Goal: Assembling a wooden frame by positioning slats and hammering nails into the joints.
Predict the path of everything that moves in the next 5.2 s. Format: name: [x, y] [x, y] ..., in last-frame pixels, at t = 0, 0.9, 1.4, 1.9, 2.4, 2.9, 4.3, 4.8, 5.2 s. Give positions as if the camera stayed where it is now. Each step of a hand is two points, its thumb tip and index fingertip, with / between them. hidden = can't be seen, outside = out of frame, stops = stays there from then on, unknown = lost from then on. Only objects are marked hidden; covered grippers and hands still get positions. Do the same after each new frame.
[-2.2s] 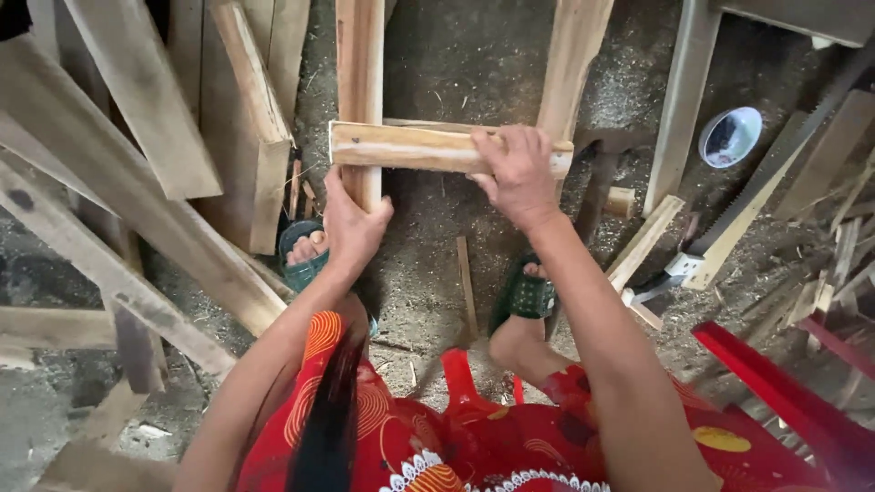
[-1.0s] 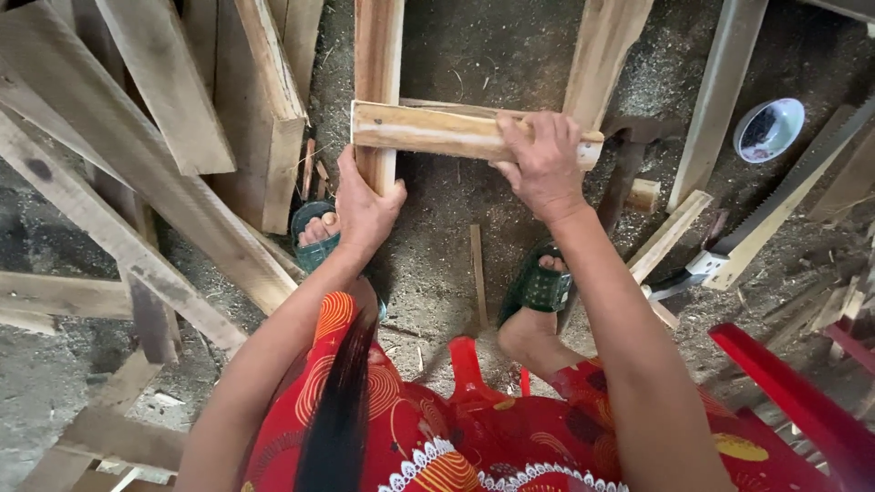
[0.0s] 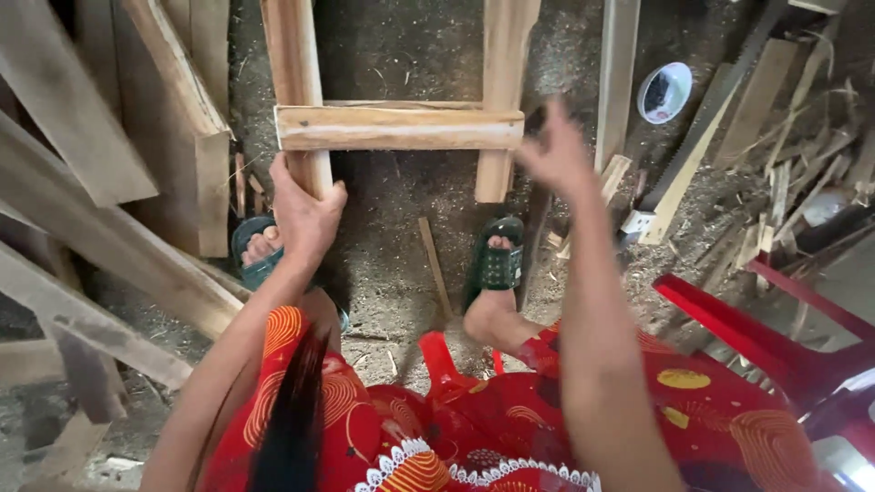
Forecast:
long wooden rail with white edge: [294, 75] [296, 82] [296, 82] [296, 82] [296, 82] [296, 82] [303, 95] stops
long wooden rail: [505, 75] [502, 73] [502, 74] [503, 73] [502, 72] [503, 81] [485, 77] stops
left hand: [340, 181]/[287, 149] [314, 170]/[285, 108] [315, 151]/[295, 99] [312, 150]/[298, 100] [318, 147]/[300, 101] [317, 152]/[300, 103] [307, 203]/[301, 188] [300, 200]/[294, 173] [302, 201]/[290, 172]
right hand: [519, 137]/[551, 83] [474, 173]/[525, 144] [474, 174]/[527, 148] [475, 170]/[526, 143] [474, 174]/[529, 144] [474, 177]/[529, 142] [401, 221]/[406, 199] [335, 215]/[346, 195] [346, 216]/[345, 192]

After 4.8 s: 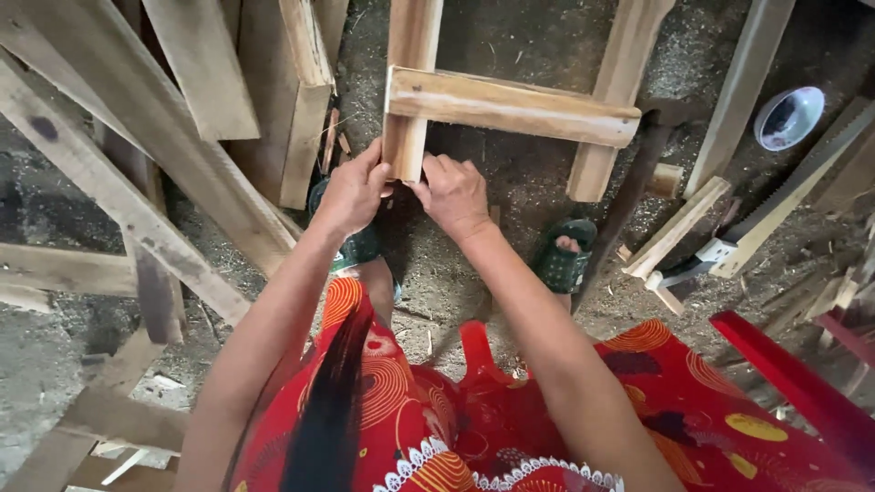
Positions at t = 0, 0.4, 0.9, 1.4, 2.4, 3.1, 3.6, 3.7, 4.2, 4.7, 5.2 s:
claw hammer: [633, 184] [633, 184] [633, 184] [633, 184] [633, 184] [639, 172] [711, 198] [732, 174] [514, 173] [489, 167] [474, 152]
left hand: [387, 165]/[383, 135] [389, 165]/[380, 134] [403, 97]/[404, 83] [407, 97]/[385, 75] [404, 98]/[387, 73] [403, 98]/[384, 81] [407, 104]/[388, 93] [408, 103]/[389, 93] [405, 102]/[388, 77] [406, 102]/[387, 78] [407, 106]/[390, 85]
right hand: [410, 185]/[425, 166] [420, 188]/[424, 163] [592, 149]/[579, 147] [623, 168]/[652, 150] [454, 134]/[464, 79] [624, 186]/[658, 170] [701, 186]/[726, 157] [700, 179]/[712, 146] [476, 190]/[510, 139] [465, 193]/[503, 139] [461, 174]/[492, 121]

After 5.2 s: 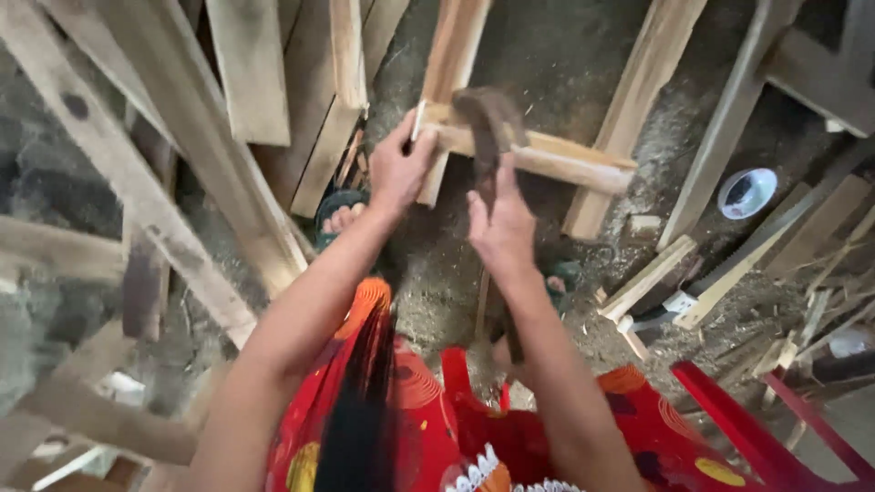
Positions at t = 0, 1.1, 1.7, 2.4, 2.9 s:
short wooden slat: [528, 150] [520, 135] [514, 131] [525, 127] [522, 126]
claw hammer: [488, 178] [538, 207] [481, 172] [471, 190] [718, 281]
long wooden rail with white edge: [450, 77] [450, 77] [434, 67] [430, 60] [434, 55]
left hand: [428, 129]/[413, 109] [397, 128]/[391, 104] [396, 142]/[399, 112] [394, 144]/[404, 113] [440, 112]/[417, 111]
right hand: [470, 197]/[504, 154] [489, 233]/[509, 217] [477, 201]/[510, 157] [463, 204]/[498, 141] [695, 296]/[720, 243]

